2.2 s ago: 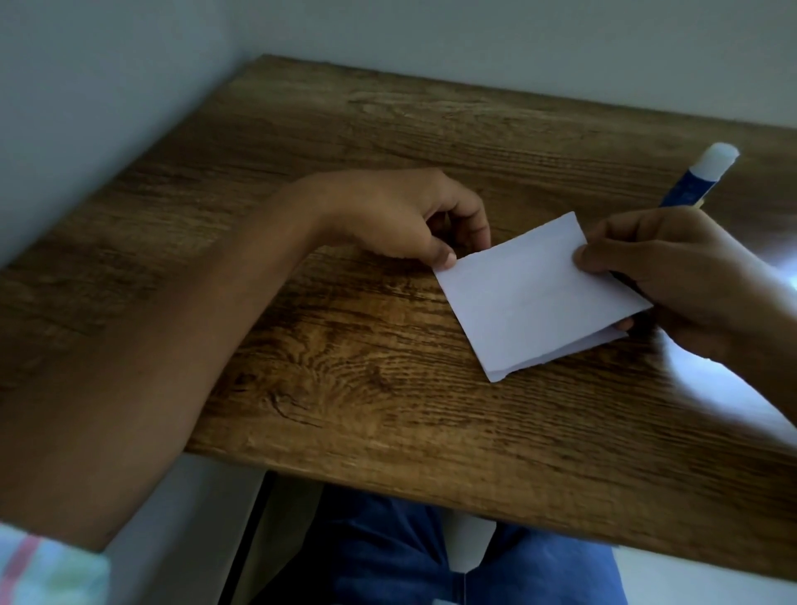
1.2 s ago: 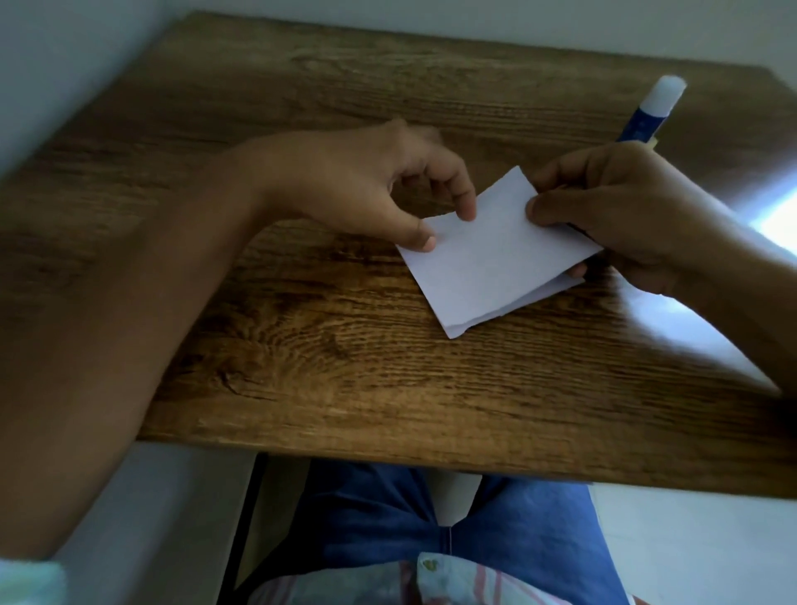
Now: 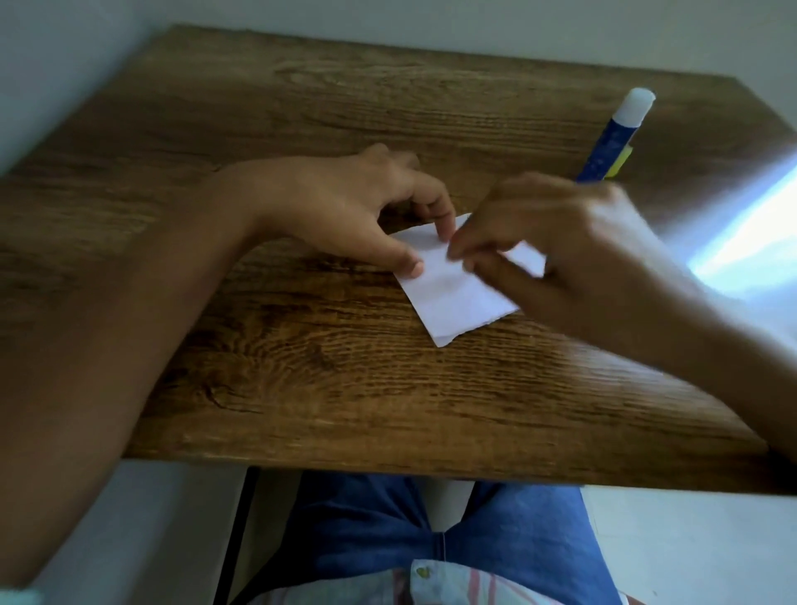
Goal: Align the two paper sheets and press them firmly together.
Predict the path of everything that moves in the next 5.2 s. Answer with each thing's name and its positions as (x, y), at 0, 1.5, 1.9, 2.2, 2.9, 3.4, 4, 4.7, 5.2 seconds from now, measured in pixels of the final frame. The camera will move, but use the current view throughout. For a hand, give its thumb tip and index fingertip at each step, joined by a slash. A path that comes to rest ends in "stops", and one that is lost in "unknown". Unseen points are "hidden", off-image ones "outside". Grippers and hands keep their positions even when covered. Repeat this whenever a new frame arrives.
white paper sheets: (463, 284) (473, 265) (476, 274) (481, 276) (441, 191) (415, 159) (409, 124) (424, 153) (424, 129)
left hand: (429, 269)/(465, 235) (427, 268)/(406, 202) (429, 264)/(398, 198) (424, 264)/(404, 206) (394, 112)/(395, 123) (418, 75)/(414, 80) (465, 29)/(464, 32) (477, 43)/(481, 43) outside
right hand: (466, 250)/(450, 254) (408, 241)/(414, 208) (414, 232)/(429, 210) (421, 220)/(432, 228) (457, 118)/(459, 129) (467, 81)/(467, 83) (456, 89)/(453, 97) (473, 60)/(463, 73) (458, 68)/(453, 90)

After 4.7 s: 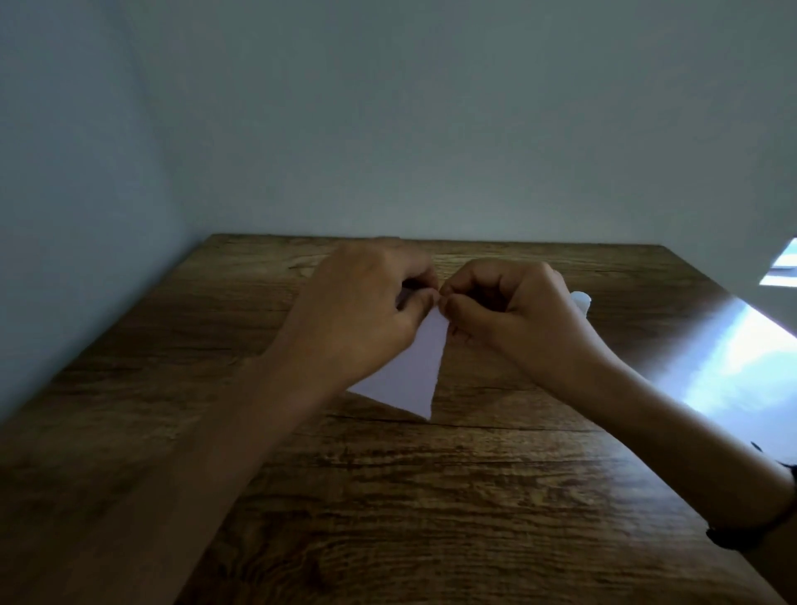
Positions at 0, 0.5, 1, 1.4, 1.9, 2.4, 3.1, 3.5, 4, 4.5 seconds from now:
white paper sheets: (408, 364) (407, 350) (407, 359) (404, 351) (416, 343) (404, 339) (419, 344) (395, 328) (371, 297) (408, 392)
left hand: (442, 289)/(445, 286) (430, 250)/(424, 258) (437, 286)/(432, 266) (402, 278)/(406, 285) (427, 267)/(420, 273) (415, 264)/(423, 239) (435, 296)/(422, 295) (420, 255)/(411, 252) (359, 219)/(356, 234) (374, 352)/(379, 333)
right hand: (440, 296)/(434, 306) (430, 302)/(427, 319) (431, 307)/(429, 324) (440, 299)/(436, 308) (433, 296)/(429, 306) (430, 308)/(429, 320) (434, 305)/(432, 317) (422, 317)/(424, 329) (429, 314)/(430, 326) (452, 355)/(442, 328)

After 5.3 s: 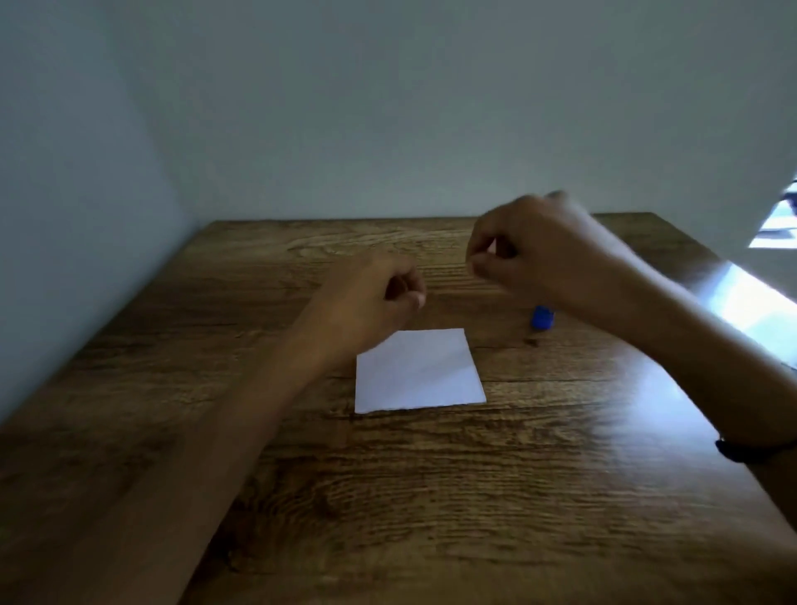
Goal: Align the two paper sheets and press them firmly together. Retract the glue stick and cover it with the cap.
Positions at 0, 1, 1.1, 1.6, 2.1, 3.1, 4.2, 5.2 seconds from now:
blue glue stick: (544, 313) (525, 270) (502, 274) (474, 273) (481, 280) stops
left hand: (428, 292)/(431, 297) (538, 278)/(533, 257) (511, 283)/(516, 266) (488, 288)/(492, 270) (501, 292)/(498, 275) (498, 293)/(498, 280) (499, 295)/(498, 281) (495, 290)/(493, 275)
right hand: (469, 253)/(467, 261) (540, 250)/(527, 290) (510, 262)/(494, 308) (493, 302)/(481, 306) (502, 294)/(489, 301) (502, 307)/(496, 306) (500, 290)/(482, 300) (505, 301)/(502, 292)

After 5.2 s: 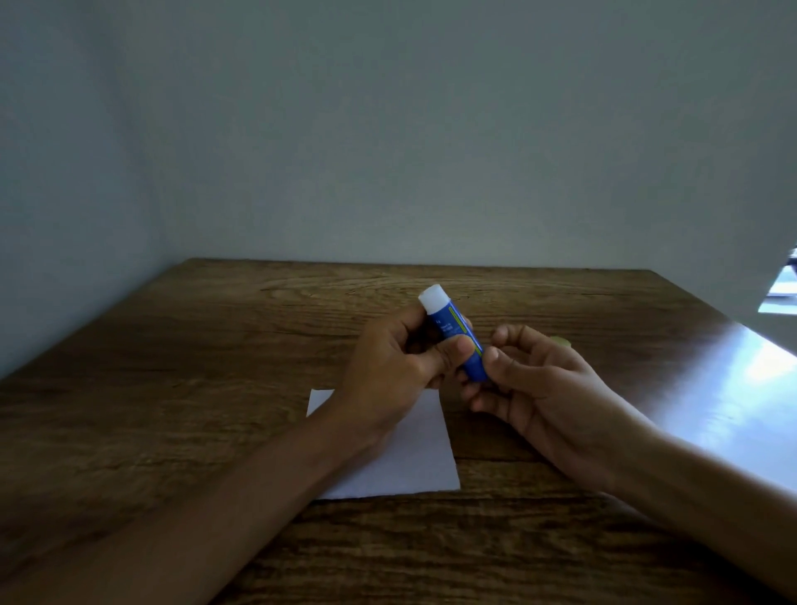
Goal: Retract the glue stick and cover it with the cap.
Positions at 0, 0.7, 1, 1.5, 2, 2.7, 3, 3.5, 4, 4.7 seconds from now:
blue glue stick: (456, 333) (455, 332) (455, 334) (454, 332) (456, 333) (456, 333) (462, 336) (466, 337) (466, 335) (473, 358)
left hand: (475, 344)/(473, 326) (476, 337)/(474, 327) (478, 340)/(477, 328) (480, 340)/(473, 327) (484, 343)/(475, 326) (484, 343)/(478, 330) (483, 348)/(479, 329) (487, 351)/(482, 330) (486, 348)/(480, 328) (494, 361)/(492, 354)
right hand: (486, 357)/(485, 346) (484, 348)/(456, 365) (481, 360)/(473, 356) (483, 353)/(467, 354) (472, 376)/(451, 371) (475, 362)/(446, 383) (476, 381)/(455, 388) (474, 395)/(455, 387) (475, 396)/(453, 384) (535, 350)/(509, 316)

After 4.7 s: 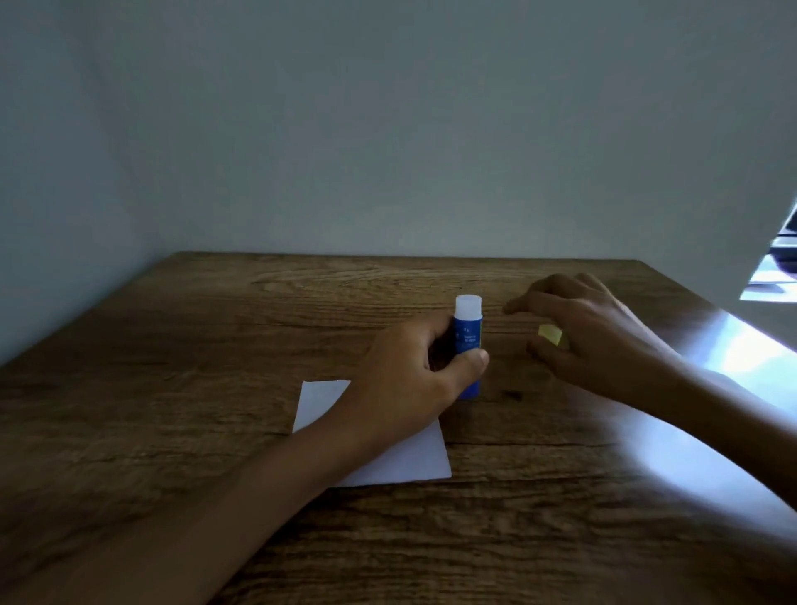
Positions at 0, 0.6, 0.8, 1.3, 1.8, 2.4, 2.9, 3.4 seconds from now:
blue glue stick: (467, 346) (469, 351) (470, 352) (474, 359) (479, 358) (508, 357) (516, 357) (515, 358)
yellow glue cap: (549, 334) (553, 329) (545, 325) (512, 308) (491, 326) (531, 325) (532, 324) (536, 313)
left hand: (488, 347)/(485, 342) (489, 357)/(486, 343) (489, 356)/(486, 346) (491, 364)/(489, 349) (500, 368)/(488, 351) (530, 356)/(522, 335) (483, 360)/(508, 320) (483, 352)/(504, 315)
right hand: (527, 337)/(502, 305) (538, 329)/(507, 328) (529, 318)/(484, 306) (511, 308)/(512, 281) (486, 322)/(499, 307) (510, 299)/(525, 296) (516, 302)/(525, 293) (507, 314)/(503, 277)

